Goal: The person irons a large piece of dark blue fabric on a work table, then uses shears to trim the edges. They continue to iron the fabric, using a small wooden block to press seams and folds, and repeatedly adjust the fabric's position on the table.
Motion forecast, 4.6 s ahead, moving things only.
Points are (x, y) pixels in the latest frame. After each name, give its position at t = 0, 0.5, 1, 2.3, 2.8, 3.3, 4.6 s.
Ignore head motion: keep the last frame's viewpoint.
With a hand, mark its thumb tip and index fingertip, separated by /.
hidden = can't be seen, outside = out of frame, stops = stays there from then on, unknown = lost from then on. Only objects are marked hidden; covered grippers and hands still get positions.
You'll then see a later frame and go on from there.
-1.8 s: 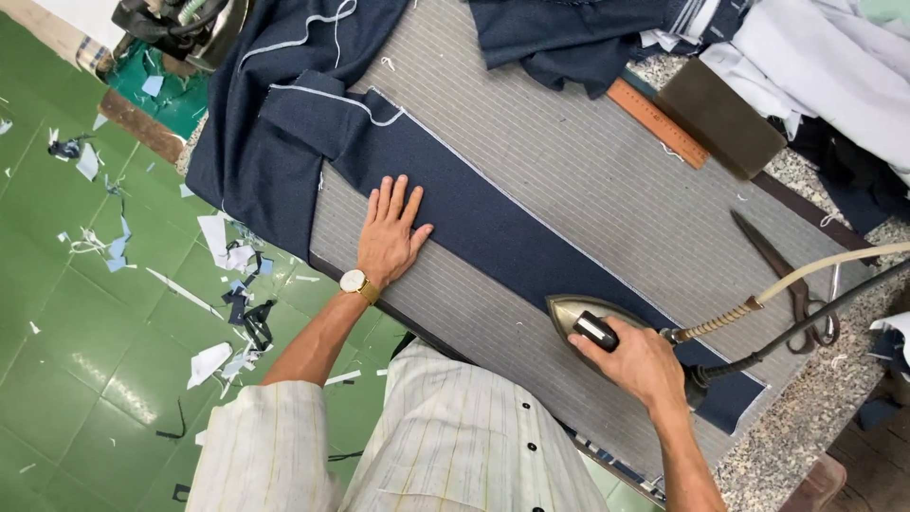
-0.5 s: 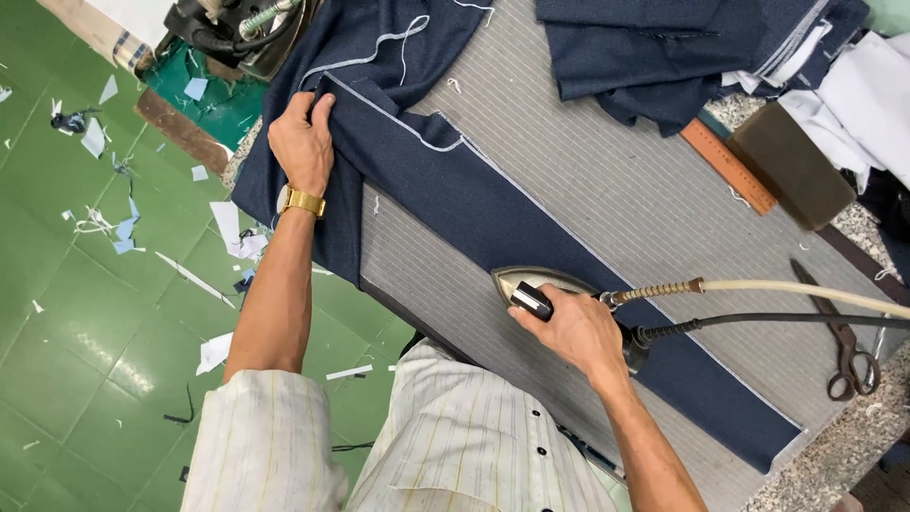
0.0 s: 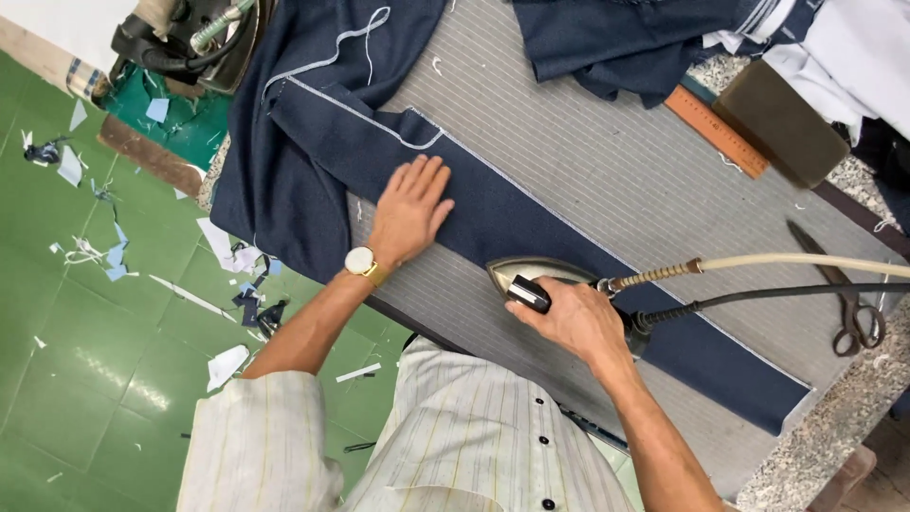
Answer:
steam iron with black handle: (563, 302) (557, 298) (501, 264) (552, 293) (609, 325) (605, 319) (477, 251)
dark brown wooden block: (781, 124) (781, 124) (781, 124) (781, 124) (782, 128) (768, 127) (322, 151)
left hand: (452, 200)/(446, 169) (445, 202)/(449, 167) (387, 236)/(399, 209) (578, 142)/(592, 121) (741, 143)/(787, 84) (731, 156)/(771, 91) (327, 217)/(285, 141)
right hand: (515, 311)/(534, 298) (512, 311)/(533, 300) (451, 272)/(477, 261) (494, 298)/(509, 291) (557, 321)/(570, 321) (551, 317)/(564, 314) (409, 254)/(440, 249)

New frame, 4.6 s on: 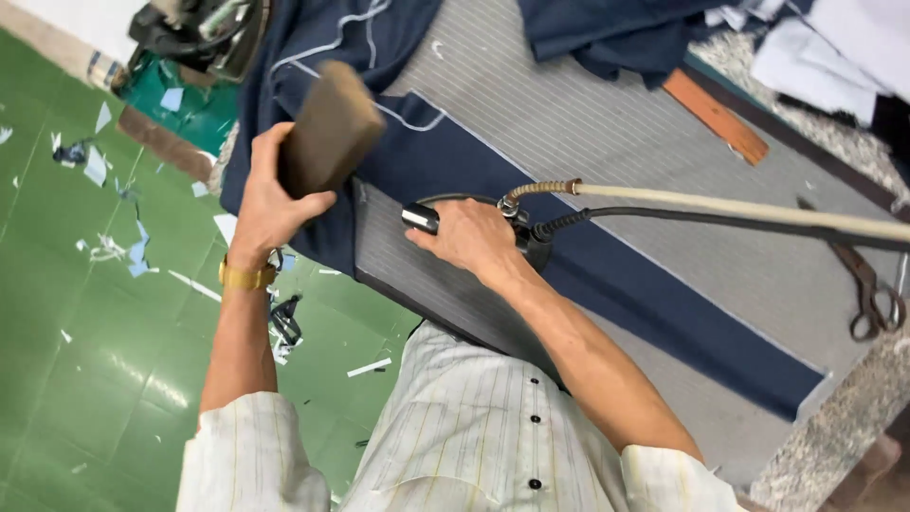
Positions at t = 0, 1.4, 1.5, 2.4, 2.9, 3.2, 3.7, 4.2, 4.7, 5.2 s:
steam iron with black handle: (481, 232) (640, 335) (637, 333) (715, 376) (796, 422) (803, 427) (795, 421) (835, 442) (826, 432) (821, 429)
dark brown wooden block: (327, 131) (500, 247) (501, 246) (508, 252) (570, 291) (641, 332) (649, 335) (647, 333) (648, 333) (656, 337)
left hand: (333, 196)/(292, 122) (467, 268)/(497, 213) (467, 267)/(496, 213) (474, 267)/(503, 214) (525, 302)/(560, 256) (592, 341)/(631, 294) (597, 343)/(637, 294) (594, 341)/(631, 292) (593, 341)/(632, 292) (594, 342)/(640, 293)
right hand: (413, 233)/(443, 231) (587, 341)/(596, 322) (587, 342)/(595, 325) (659, 387)/(668, 369) (745, 421)/(746, 409) (752, 427)/(757, 416) (743, 422)/(747, 410) (783, 440)/(787, 432) (767, 431)/(771, 419) (766, 435)/(772, 421)

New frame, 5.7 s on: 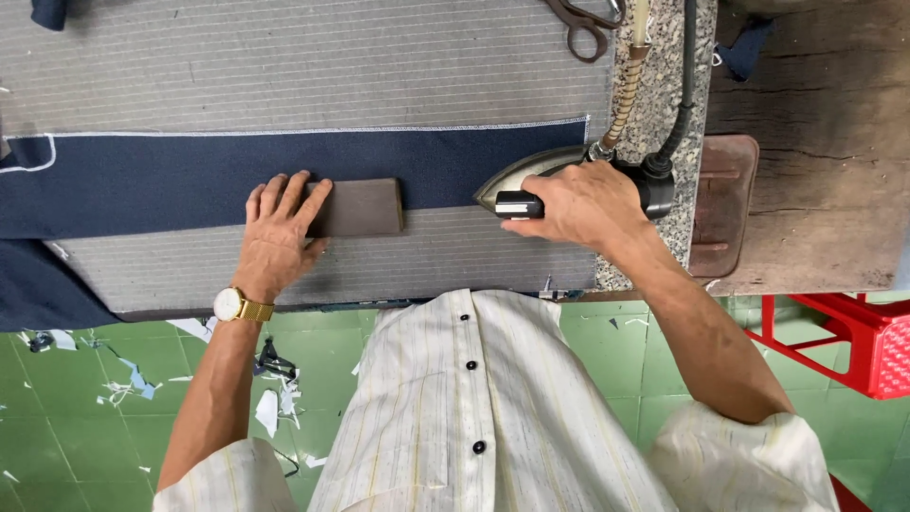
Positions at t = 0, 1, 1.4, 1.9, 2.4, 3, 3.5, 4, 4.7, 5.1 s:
steam iron with black handle: (572, 188) (580, 150) (565, 135) (504, 153) (222, 176) (35, 152) (149, 175) (367, 162) (430, 139) (420, 135)
dark brown wooden block: (336, 209) (451, 223) (527, 215) (529, 218) (529, 218) (529, 218) (529, 218) (529, 218) (517, 217) (272, 231)
left hand: (322, 241)/(328, 183) (427, 250)/(444, 224) (505, 238)/(521, 216) (192, 252)/(168, 233) (146, 246)/(116, 225) (143, 250)/(108, 232) (151, 252)/(125, 239) (279, 265)/(279, 261) (523, 243)/(533, 214) (282, 264)/(282, 230)
right hand: (510, 225)/(537, 208) (507, 179)/(532, 158) (496, 179)/(521, 147) (449, 184)/(475, 149) (165, 217)/(198, 179) outside/(14, 152) (68, 217)/(119, 193) (300, 213)/(324, 193) (369, 175)/(411, 148) (363, 170)/(409, 150)

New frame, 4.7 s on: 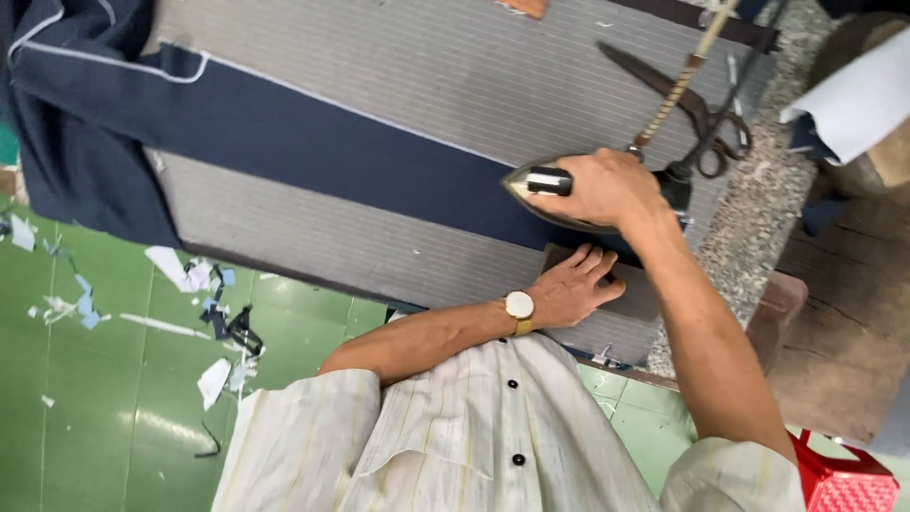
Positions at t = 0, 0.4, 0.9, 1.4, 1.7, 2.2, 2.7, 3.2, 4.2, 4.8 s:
steam iron with black handle: (594, 195) (595, 190) (459, 202) (403, 203) (508, 215) (692, 265) (572, 248) (342, 173) (411, 205) (653, 255)
dark brown wooden block: (604, 280) (390, 217) (258, 173) (248, 169) (251, 170) (251, 171) (253, 177) (232, 179) (228, 119) (353, 172)
left hand: (594, 303)/(623, 283) (379, 249)/(401, 220) (250, 204)/(269, 173) (239, 202)/(259, 169) (239, 202)/(261, 171) (239, 205)/(260, 171) (249, 210)/(267, 175) (229, 209)/(238, 170) (255, 154)/(220, 111) (380, 200)/(342, 150)
right hand: (529, 205)/(565, 194) (524, 199)/(565, 196) (369, 202)/(406, 183) (330, 167)/(372, 177) (481, 170)/(517, 191) (709, 214)/(723, 247) (545, 204)/(571, 223) (237, 131)/(290, 136) (338, 178)/(372, 183) (661, 217)/(680, 237)

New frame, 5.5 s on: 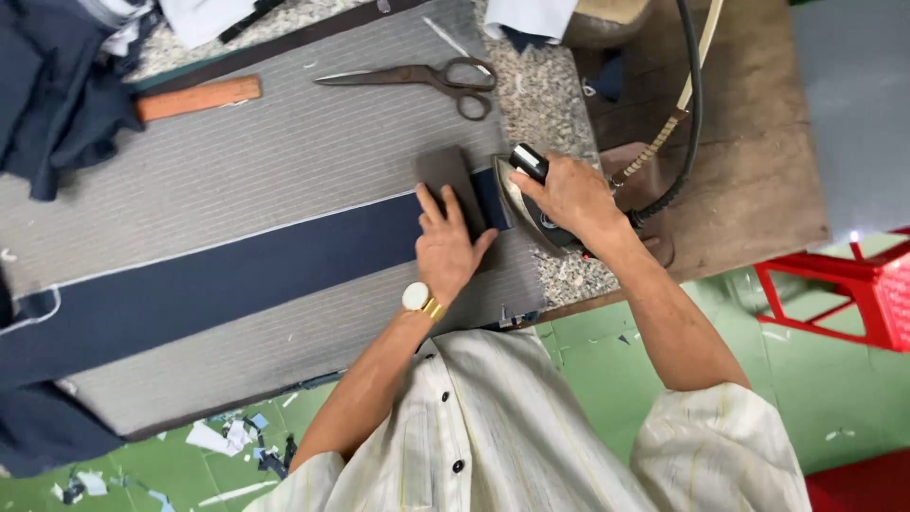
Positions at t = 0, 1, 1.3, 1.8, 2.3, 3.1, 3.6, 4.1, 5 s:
steam iron with black handle: (549, 203) (665, 195) stops
dark brown wooden block: (455, 203) (487, 183) (377, 162) (271, 140) stops
long dark blue fabric piece with white edging: (235, 277) (235, 277) (235, 277) (235, 277) (235, 277) (235, 277) (261, 257) (315, 255) (274, 299)
left hand: (497, 234)/(447, 189) (522, 213)/(474, 162) (385, 209)/(372, 152) (357, 269)/(345, 242) (347, 280)/(307, 248) (272, 320)/(238, 302) (225, 323)/(198, 307) (79, 372)/(72, 341) (77, 320)/(38, 300)
right hand: (512, 177)/(547, 175) (661, 139)/(697, 140) (551, 217)/(550, 207) (511, 226)/(504, 220) (466, 266)/(482, 215) (498, 228)/(488, 219) (494, 163)/(497, 168) (616, 152)/(618, 169) (477, 198)/(479, 185)

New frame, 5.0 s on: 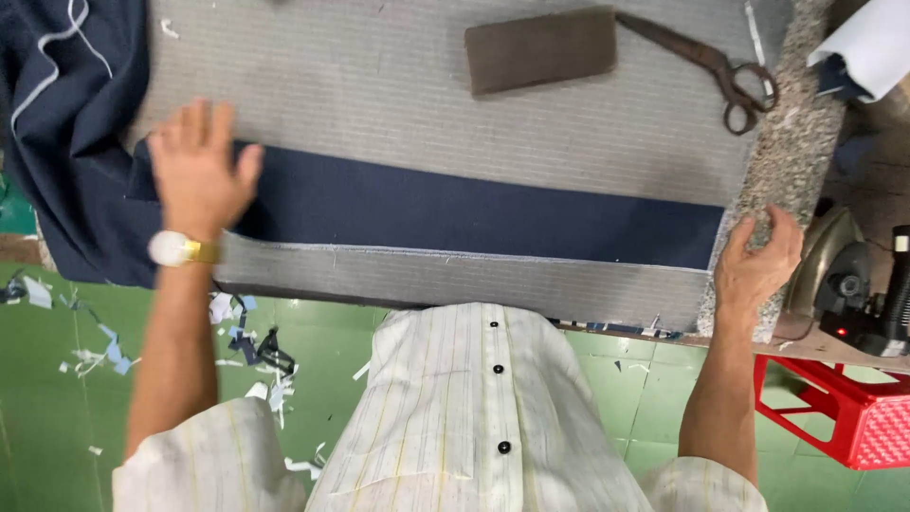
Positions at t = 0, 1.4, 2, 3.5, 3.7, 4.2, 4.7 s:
long dark blue fabric piece with white edging: (427, 213) (430, 217) (432, 214) (392, 177) (392, 177) (392, 188) (397, 179)
left hand: (261, 155)/(233, 113) (408, 257)/(406, 249) (343, 252)/(333, 232) (263, 146)/(234, 112) (317, 153)/(295, 114) (301, 158)/(264, 120) (426, 188)/(411, 142)
right hand: (753, 217)/(764, 206) (535, 258)/(536, 253) (539, 259)/(541, 255) (658, 198)/(680, 178) (672, 206)/(688, 184) (702, 209)/(707, 198) (568, 225)/(592, 190)

